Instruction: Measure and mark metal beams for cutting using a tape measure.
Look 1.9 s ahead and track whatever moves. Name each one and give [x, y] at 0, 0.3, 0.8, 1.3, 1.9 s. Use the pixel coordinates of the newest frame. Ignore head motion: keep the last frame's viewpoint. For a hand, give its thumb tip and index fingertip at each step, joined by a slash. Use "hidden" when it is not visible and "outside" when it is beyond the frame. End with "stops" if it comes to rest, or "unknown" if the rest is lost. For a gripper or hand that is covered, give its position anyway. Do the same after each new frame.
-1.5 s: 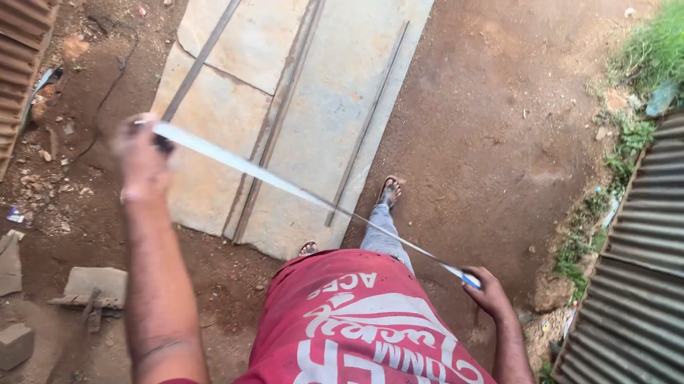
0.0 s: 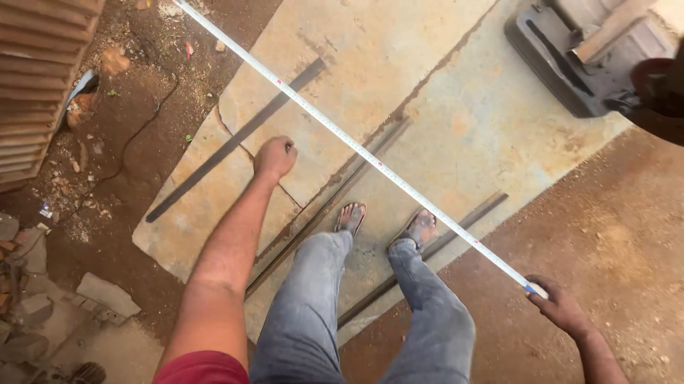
blue and white tape measure: [535, 290] [512, 249] [501, 245] [513, 242] [513, 249]
long rusty angle iron beam: [235, 140] [235, 140] [256, 141] [282, 102] [295, 103]
left hand: [294, 144]/[290, 142] [317, 137]/[313, 132] [303, 104]/[296, 99] [303, 90]/[293, 76] [334, 69]/[334, 69]
right hand: [527, 293]/[527, 276] [502, 251]/[507, 239] [491, 246]/[499, 235] [504, 245]/[510, 234] [504, 251]/[512, 235]

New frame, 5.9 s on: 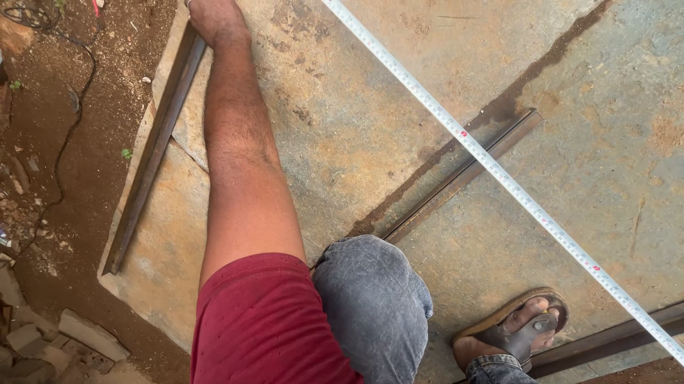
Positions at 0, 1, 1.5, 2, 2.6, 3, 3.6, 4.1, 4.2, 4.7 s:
long rusty angle iron beam: [162, 128] hidden hidden [285, 133] stops

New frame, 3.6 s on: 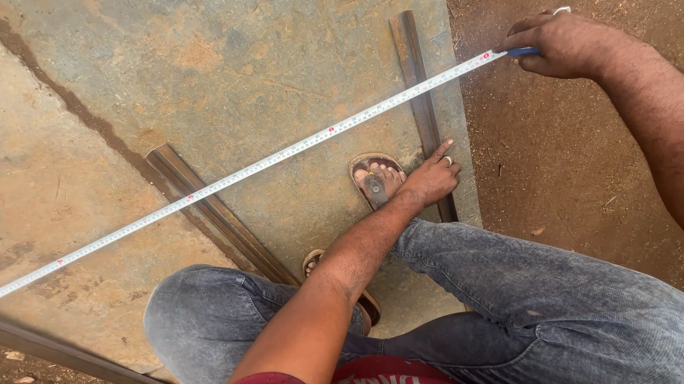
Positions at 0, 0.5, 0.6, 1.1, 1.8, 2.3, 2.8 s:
left hand: [443, 180]/[445, 180] [443, 181]/[448, 180] [442, 181]/[448, 179] [440, 183]/[451, 180] [437, 188]/[456, 181] [205, 147]/[217, 141] [40, 296]/[22, 299]

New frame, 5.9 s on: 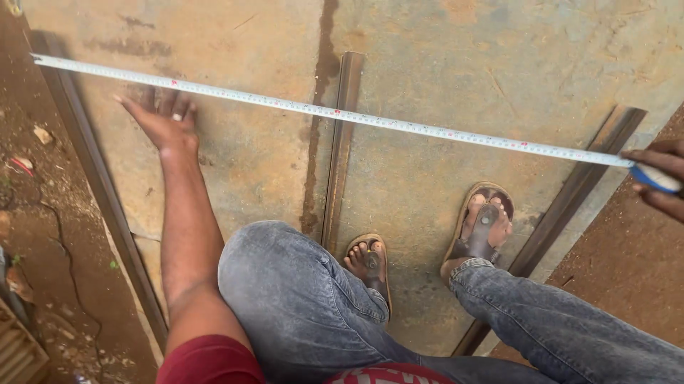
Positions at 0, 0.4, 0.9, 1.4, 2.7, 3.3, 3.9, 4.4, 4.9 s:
blue and white tape measure: [655, 178] [600, 168] [596, 94] [613, 75] stops
pair of rusty angle iron beams: [333, 208] [333, 208] [355, 226] [375, 226] [342, 219] [337, 220] [334, 229] [337, 220] [335, 223]
left hand: [124, 96]/[147, 89] [240, 104]/[247, 105] [368, 177]/[356, 176] [381, 187]/[373, 182] [342, 167]/[343, 166] [356, 181]/[329, 182] [358, 181]/[341, 175] [354, 174]/[341, 174] [353, 182]/[340, 173]
right hand: [636, 190]/[629, 160] [574, 191]/[571, 148] [555, 140]/[544, 88] [387, 161]/[394, 152] [363, 159]/[362, 150] [365, 142]/[377, 143] [380, 64]/[371, 52] [402, 35]/[391, 24] [601, 95]/[576, 51]

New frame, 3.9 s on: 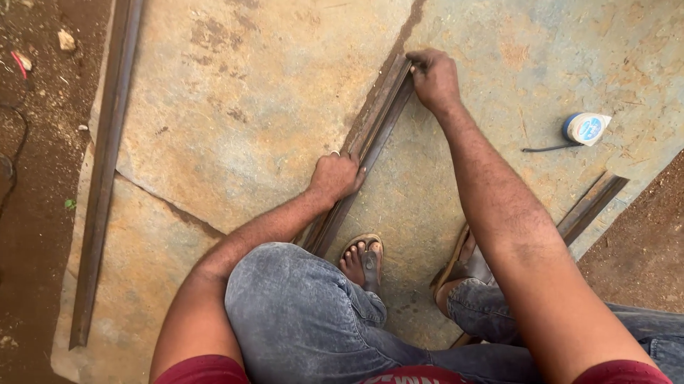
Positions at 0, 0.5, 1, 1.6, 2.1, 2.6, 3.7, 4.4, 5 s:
blue and white tape measure: [586, 128] [586, 128] [586, 128] [497, 146] [470, 143] [553, 165] [537, 204] [528, 191] [534, 185]
left hand: [364, 171]/[349, 162] [363, 163]/[349, 161] [361, 170]/[348, 159] [411, 145]/[396, 143] [451, 134]/[452, 127] [99, 24]/[95, 17] [240, 53]/[241, 55] [252, 42]/[252, 48] [252, 41]/[253, 52]
right hand: [414, 67]/[408, 55] [440, 46]/[433, 35] [583, 136]/[570, 98] [495, 159]/[480, 138] [454, 161]/[466, 135] [557, 173]/[536, 137] [537, 213]/[526, 181] [528, 201]/[513, 169] [532, 198]/[511, 164]

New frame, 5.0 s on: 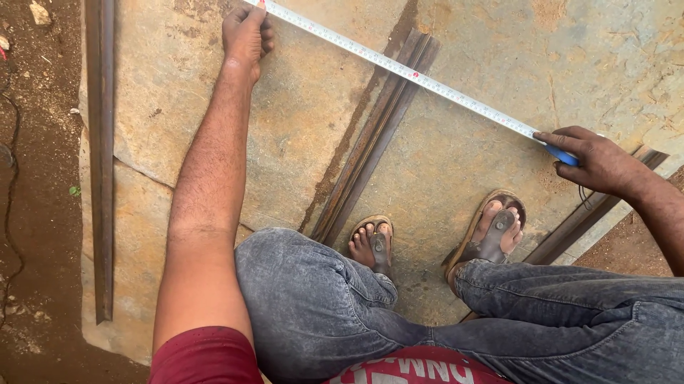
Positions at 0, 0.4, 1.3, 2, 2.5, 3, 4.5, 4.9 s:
blue and white tape measure: [562, 154] [570, 150] outside outside outside outside outside outside
pair of rusty angle iron beams: [347, 190] [347, 190] [353, 183] [346, 186] [348, 177] [346, 178] [338, 168] [337, 168]
left hand: [261, 4]/[262, 16] [326, 73]/[317, 86] [395, 118]/[381, 102] [389, 116]/[374, 102] [387, 115]/[368, 110] [381, 116]/[364, 115] [359, 115]/[341, 119] [359, 115]/[341, 117]
right hand: [558, 170]/[537, 134] [565, 167]/[543, 133] outside outside outside outside outside outside

